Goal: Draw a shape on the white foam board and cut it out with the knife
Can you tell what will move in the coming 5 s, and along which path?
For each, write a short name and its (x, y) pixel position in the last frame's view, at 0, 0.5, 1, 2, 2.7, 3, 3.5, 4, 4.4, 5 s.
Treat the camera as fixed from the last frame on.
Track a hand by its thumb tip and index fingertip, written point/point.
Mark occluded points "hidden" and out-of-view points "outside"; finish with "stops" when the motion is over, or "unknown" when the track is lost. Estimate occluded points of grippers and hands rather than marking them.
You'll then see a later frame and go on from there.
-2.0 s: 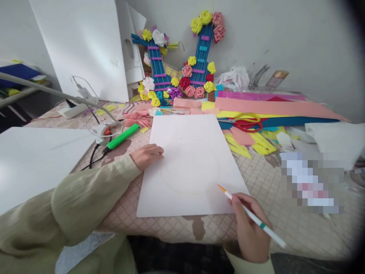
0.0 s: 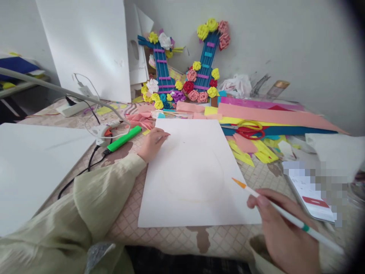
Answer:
white marker with orange tip: (283, 213) (200, 153) (188, 158) (188, 157) (186, 161) (185, 164) (186, 165) (189, 169) (221, 143) (254, 164)
left hand: (167, 138)/(170, 138) (164, 135)/(167, 133) (165, 135)/(168, 133) (166, 136)/(168, 134) (166, 136)/(168, 134) (166, 136)/(168, 134) (166, 136)/(169, 134) (166, 136)/(168, 134) (165, 135)/(168, 134) (162, 135)/(162, 134)
right hand: (257, 198)/(255, 196) (193, 150)/(194, 151) (186, 158)/(185, 157) (186, 158)/(184, 157) (185, 162)/(182, 161) (183, 164)/(181, 165) (184, 165)/(181, 166) (187, 168)/(185, 170) (231, 143)/(226, 140) (264, 163)/(261, 166)

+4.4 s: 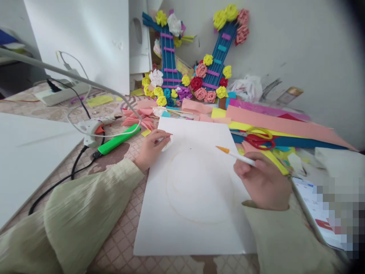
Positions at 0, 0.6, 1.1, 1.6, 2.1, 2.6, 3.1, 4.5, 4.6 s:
white marker with orange tip: (237, 156) (276, 184) (302, 191) (296, 193) (359, 224) (298, 223) (295, 193) (269, 201) (269, 201)
crumpled white tissue: (167, 145) (162, 145) (157, 145) (165, 155) (145, 160) (131, 164) (132, 167) outside outside
left hand: (170, 139)/(173, 137) (168, 140)/(167, 138) (163, 140)/(159, 135) (172, 151)/(169, 147) (134, 162)/(139, 157) (125, 165)/(131, 157) (127, 169)/(130, 162) outside outside/(196, 273)
right hand: (256, 161)/(249, 157) (286, 185)/(281, 187) (327, 200)/(304, 189) (326, 203)/(299, 191) (347, 206)/(319, 191) (278, 216)/(269, 204) (284, 210)/(277, 203) outside outside/(275, 246)

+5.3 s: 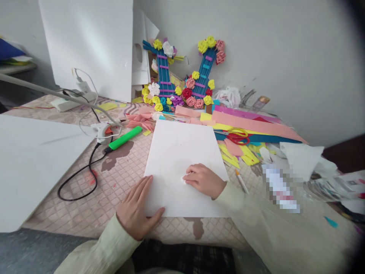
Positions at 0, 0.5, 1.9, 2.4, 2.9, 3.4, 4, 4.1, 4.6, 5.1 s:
crumpled white tissue: (185, 179) (181, 176) (163, 167) (167, 152) (167, 153) (167, 153) (172, 157) (170, 156) (166, 168) hidden
right hand: (185, 180)/(183, 182) (182, 177)/(183, 182) (165, 167)/(165, 171) (170, 156)/(167, 159) (170, 154)/(168, 158) (169, 154)/(167, 158) (175, 155)/(173, 159) (173, 157)/(171, 161) (170, 166)/(168, 170) (208, 150)/(204, 150)

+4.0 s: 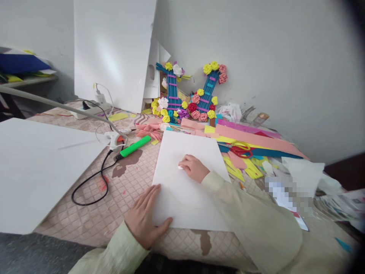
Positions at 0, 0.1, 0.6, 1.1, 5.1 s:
white marker with orange tip: (244, 190) (244, 190) (244, 190) hidden (239, 171)
crumpled white tissue: (180, 167) (178, 166) (174, 177) hidden (137, 167)
left hand: (167, 216)/(161, 188) (166, 215)/(161, 189) (167, 217)/(160, 190) (167, 215)/(161, 190) (148, 201)/(148, 184)
right hand: (182, 165)/(179, 169) (180, 166)/(178, 170) (177, 175)/(175, 180) (214, 161)/(210, 162) (234, 166)/(233, 170)

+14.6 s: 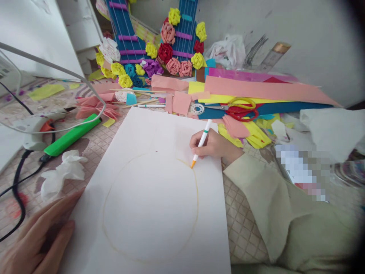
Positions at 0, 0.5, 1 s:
white marker with orange tip: (201, 143) (202, 147) (236, 123)
right hand: (194, 153)/(196, 152) (195, 156)/(198, 155) (219, 123)/(223, 126)

